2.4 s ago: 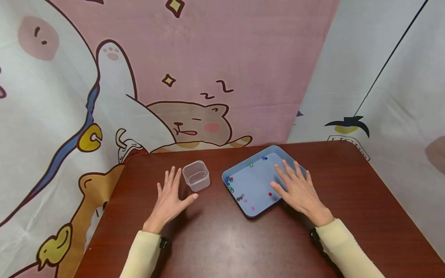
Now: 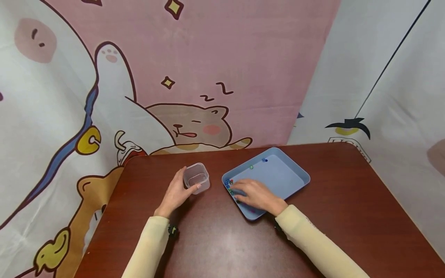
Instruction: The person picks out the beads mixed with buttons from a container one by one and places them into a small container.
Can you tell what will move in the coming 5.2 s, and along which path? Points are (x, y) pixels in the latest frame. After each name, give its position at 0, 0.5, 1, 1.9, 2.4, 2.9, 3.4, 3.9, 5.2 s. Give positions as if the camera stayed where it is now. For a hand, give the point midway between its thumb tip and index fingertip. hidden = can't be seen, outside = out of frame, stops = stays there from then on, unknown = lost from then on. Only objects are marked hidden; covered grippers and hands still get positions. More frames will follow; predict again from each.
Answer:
small pale green bead: hidden hidden (235, 194) (223, 173) (205, 171) (201, 175) (199, 177) stops
right hand: (237, 193) (237, 196) (239, 195) (227, 175) (209, 171) (205, 175) (206, 178) (216, 169) (234, 181)

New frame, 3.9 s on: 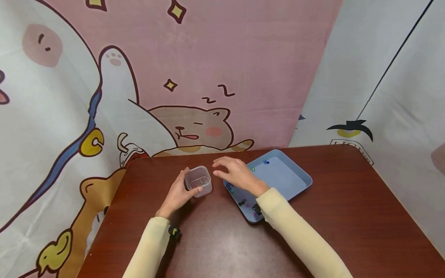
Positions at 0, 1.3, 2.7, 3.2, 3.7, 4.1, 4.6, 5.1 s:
brown bead: (233, 183) (233, 183) (233, 184) (233, 179) (224, 169) (216, 168) (208, 169) (203, 170)
right hand: (218, 170) (236, 183) (239, 187) (237, 180) (229, 171) (221, 169) (212, 170) (206, 172)

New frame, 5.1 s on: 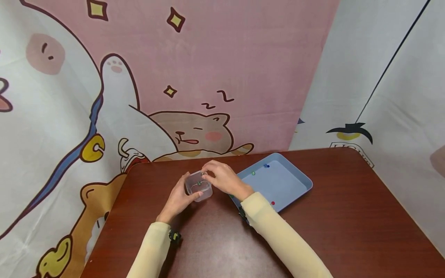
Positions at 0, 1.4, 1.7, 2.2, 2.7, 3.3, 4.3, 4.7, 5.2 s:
right hand: (206, 176) (208, 180) (217, 172) (245, 164) (262, 166) (270, 163) (272, 162) (269, 169) (271, 170)

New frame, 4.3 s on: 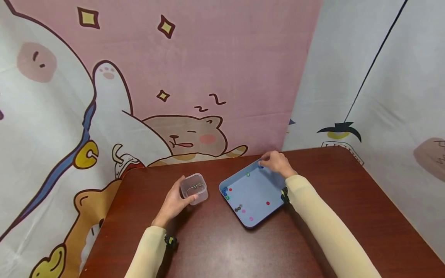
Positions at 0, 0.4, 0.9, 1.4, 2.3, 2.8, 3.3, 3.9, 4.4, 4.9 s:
blue bead: (260, 166) (260, 166) (261, 168) (260, 169) (259, 170) (258, 170) (250, 160) (215, 167) (199, 179) hidden
right hand: (265, 162) (262, 170) (265, 170) (263, 172) (264, 172) (264, 171) (255, 160) (221, 168) (203, 180) (200, 185)

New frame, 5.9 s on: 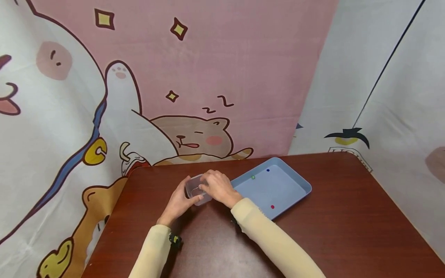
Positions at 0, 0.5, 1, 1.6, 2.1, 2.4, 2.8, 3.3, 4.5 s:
left hand: (200, 186) (200, 187) (200, 187) (200, 186) (210, 173) (230, 172) (254, 175) (262, 179) (262, 180)
right hand: (205, 185) (228, 169) (280, 169) (303, 181) (304, 185) stops

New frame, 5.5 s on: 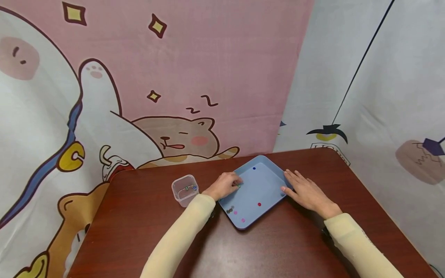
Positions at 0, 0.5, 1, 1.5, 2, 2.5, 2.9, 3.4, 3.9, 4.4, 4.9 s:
green bead: hidden hidden (242, 182) (230, 176) (208, 175) (191, 180) (189, 184) stops
left hand: (246, 185) (247, 186) (248, 182) (236, 176) (214, 176) (196, 180) (194, 186) (192, 186) (186, 184) stops

